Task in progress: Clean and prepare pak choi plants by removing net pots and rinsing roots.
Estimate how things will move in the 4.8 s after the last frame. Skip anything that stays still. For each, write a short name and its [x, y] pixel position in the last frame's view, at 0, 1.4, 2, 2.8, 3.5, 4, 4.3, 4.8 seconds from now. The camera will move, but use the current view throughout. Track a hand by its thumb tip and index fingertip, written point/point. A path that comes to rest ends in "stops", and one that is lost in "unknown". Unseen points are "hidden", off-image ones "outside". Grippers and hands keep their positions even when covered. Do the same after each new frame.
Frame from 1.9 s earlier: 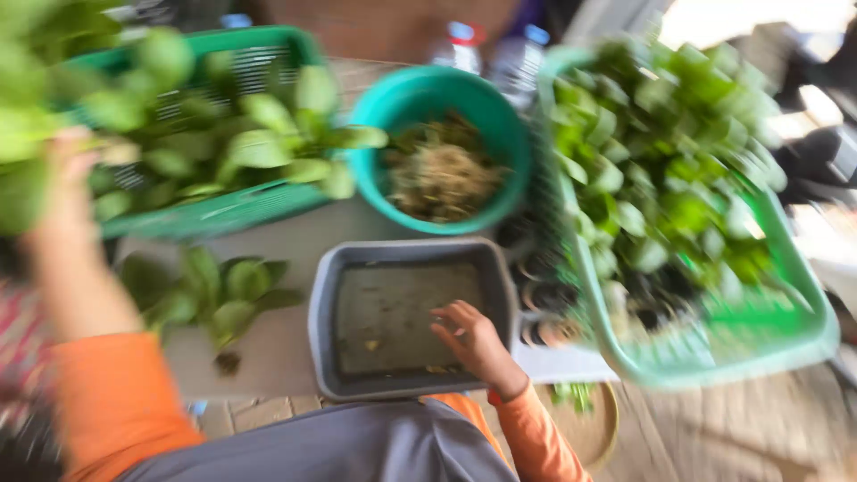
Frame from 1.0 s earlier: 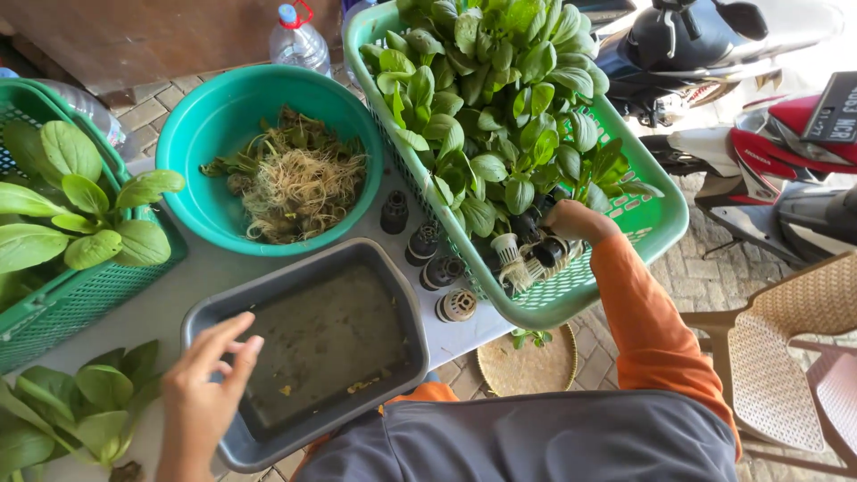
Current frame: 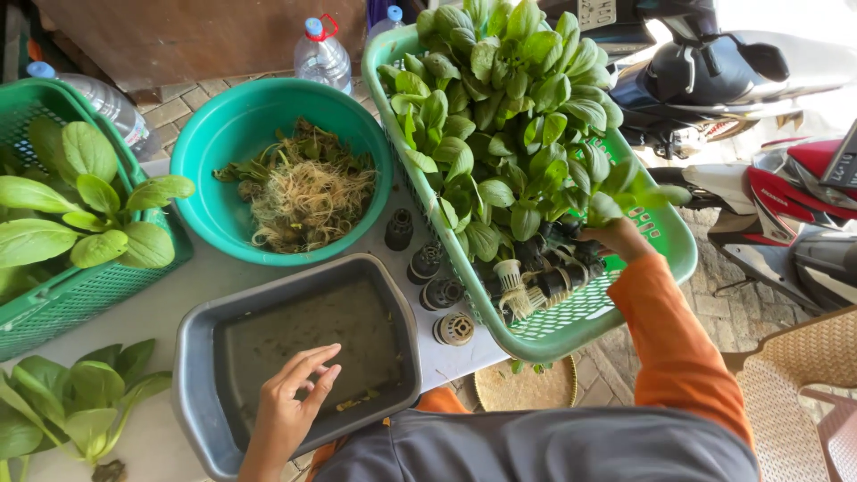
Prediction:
pak choi plant: [619, 198] [243, 334] [286, 361] [99, 387] [129, 374] [137, 350] [169, 349] [238, 368]
black net pot: [578, 237] [304, 329] [300, 322] [166, 334] [217, 332] [344, 266] [397, 218] [397, 225]
left hand: [336, 370]/[335, 346] [292, 356]/[264, 325] [296, 364]/[287, 319] [183, 353]/[149, 325] [213, 349]/[170, 326] [194, 336]/[186, 316] [218, 344]/[213, 318] [270, 357]/[231, 325]
right hand: [581, 235]/[592, 222] [324, 306]/[310, 309] [336, 312]/[332, 309] [318, 278]/[325, 293] [270, 273]/[272, 274] [362, 272]/[361, 246] [405, 225]/[408, 197] [355, 273]/[357, 233]

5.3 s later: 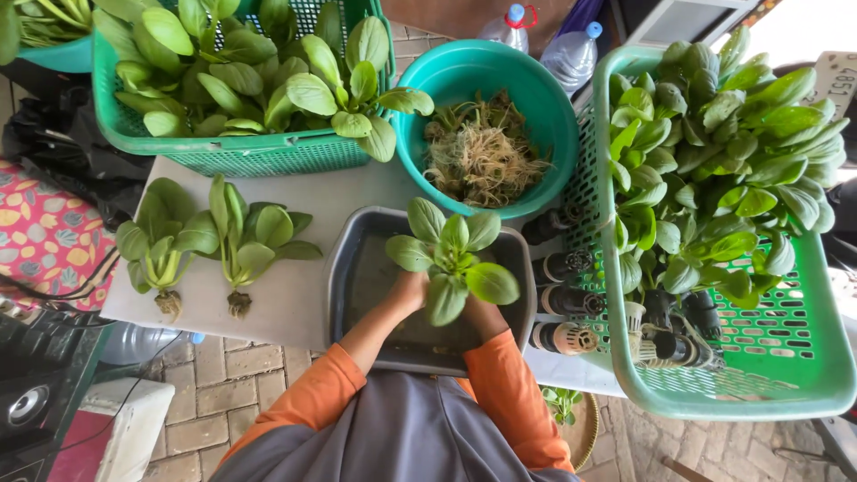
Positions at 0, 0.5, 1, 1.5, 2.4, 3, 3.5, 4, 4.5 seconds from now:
pak choi plant: [451, 261] [448, 259] [432, 254] [428, 251] [423, 251] [436, 258] [438, 260] [443, 260] [443, 267]
left hand: [452, 269]/[453, 249] [459, 289]/[451, 264] [448, 273]/[439, 256] [446, 271]/[434, 257] [428, 257]/[431, 249] [442, 273]/[443, 255] [450, 276]/[451, 260] [455, 281]/[453, 258] [458, 294]/[457, 273]
right hand: [437, 285]/[442, 252] [458, 294]/[461, 273] [462, 285]/[465, 262] [445, 308]/[456, 275] [472, 273]/[476, 271] [456, 294]/[457, 285] [460, 296]/[461, 286] [466, 297]/[462, 288] [466, 301]/[469, 294]

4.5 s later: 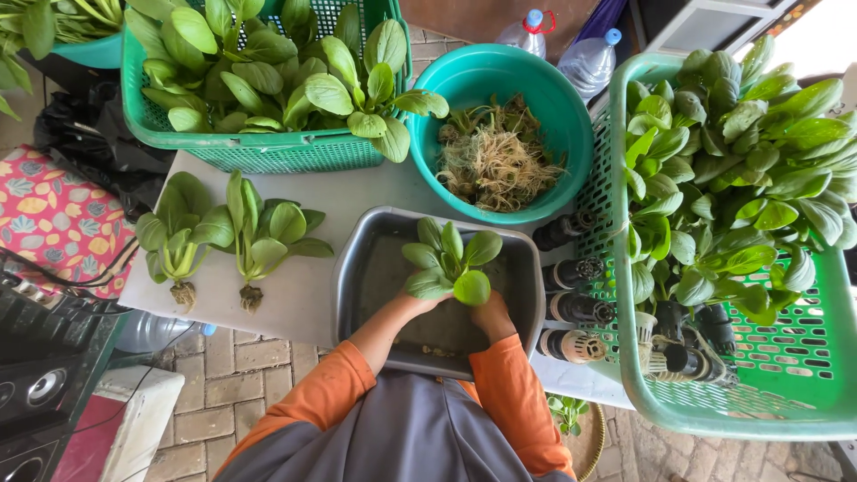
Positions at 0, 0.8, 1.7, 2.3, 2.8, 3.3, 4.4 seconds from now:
pak choi plant: [450, 265] [437, 266] [498, 295] [505, 300] [483, 263] [478, 262] [245, 113]
left hand: [464, 292]/[463, 271] [431, 254]/[448, 240] [492, 310]/[500, 271] [500, 326]/[501, 272] [482, 287]/[467, 263] [465, 284]/[463, 264] [294, 136]/[288, 134]
right hand: [472, 300]/[475, 293] [496, 284]/[496, 282] [497, 287]/[486, 266] [499, 286]/[492, 264] [493, 283]/[498, 264] [481, 288]/[474, 275] [525, 199]/[546, 163]

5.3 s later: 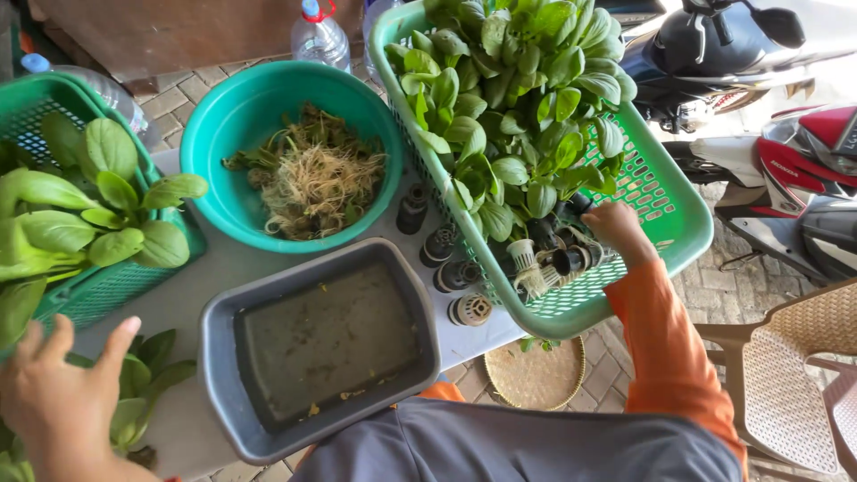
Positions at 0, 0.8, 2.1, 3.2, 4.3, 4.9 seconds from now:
pak choi plant: [589, 171] [603, 164] [304, 318] [258, 329] [254, 343] [287, 328]
black net pot: [580, 206] [603, 203] [370, 288] [351, 296] hidden [340, 317]
left hand: [136, 326]/[65, 326] [329, 350]/[314, 320] [303, 291]/[337, 283] [332, 319]/[317, 284] [252, 349]/[224, 316] [319, 343]/[312, 312]
right hand: [585, 218]/[592, 220] [601, 187]/[602, 200] [375, 307]/[371, 264] [389, 286]/[380, 299] [332, 143]/[319, 122] [355, 294]/[332, 289]

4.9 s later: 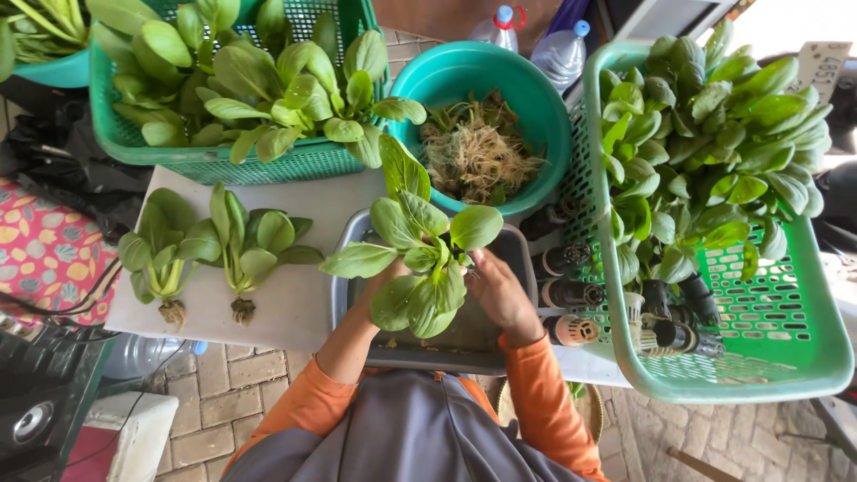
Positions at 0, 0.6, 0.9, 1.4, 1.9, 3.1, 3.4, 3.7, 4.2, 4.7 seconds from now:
pak choi plant: [418, 252] [368, 212] [389, 211] [424, 220] [438, 232] [479, 219] [485, 221] [483, 230] [499, 255] [499, 276]
black net pot: [465, 264] [498, 306] [605, 325] [594, 322] [585, 325] stops
left hand: [450, 275]/[451, 247] [421, 234]/[417, 213] [436, 237]/[427, 212] [466, 254]/[460, 225] [481, 265]/[471, 233] [465, 257]/[469, 247] [470, 264]/[464, 247] [472, 270]/[466, 256] [475, 286]/[469, 269] [473, 286]/[475, 276]
right hand: [480, 251]/[459, 239] [498, 316]/[503, 295] [585, 332]/[620, 308] [575, 329]/[609, 299] [485, 300]/[508, 266] [485, 274]/[482, 257] [491, 275]/[483, 261] [488, 278]/[483, 263] [485, 290]/[493, 262] [483, 295]/[498, 269]

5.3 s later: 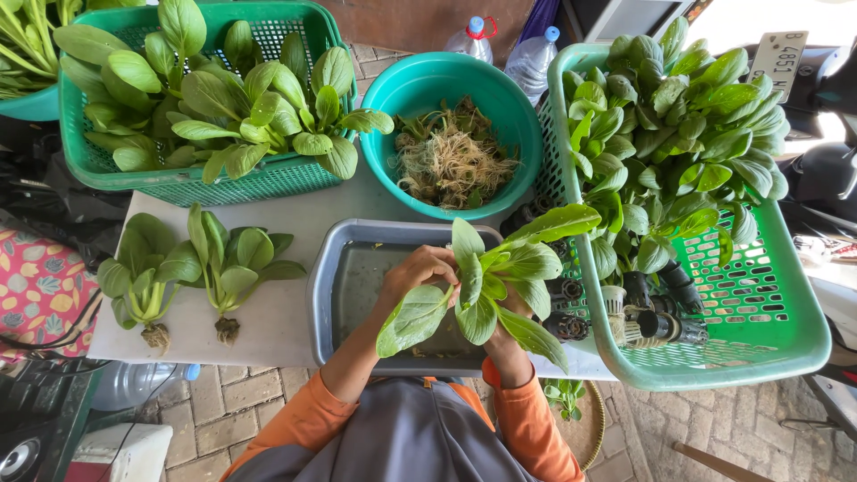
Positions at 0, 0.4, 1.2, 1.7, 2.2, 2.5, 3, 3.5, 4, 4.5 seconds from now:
pak choi plant: [482, 278] [479, 287] [475, 240] [459, 240] [430, 250] [418, 253] [405, 255] [402, 257] [427, 276] [436, 229]
left hand: [458, 293]/[455, 283] [450, 292]/[450, 277] [461, 278]/[442, 265] [446, 282]/[445, 271] [441, 273]/[433, 256] [430, 269]/[428, 258] [425, 271]/[425, 257] [426, 274]/[431, 260] [451, 288]/[450, 273] [438, 305]/[446, 301]
right hand: [466, 295]/[475, 276] [470, 297]/[472, 283] [473, 284]/[473, 269] [468, 283]/[466, 270] [446, 307]/[451, 272] [437, 289]/[447, 276] [439, 290]/[440, 287] [439, 291]/[441, 285] [457, 282]/[459, 276] [484, 272]/[487, 270]

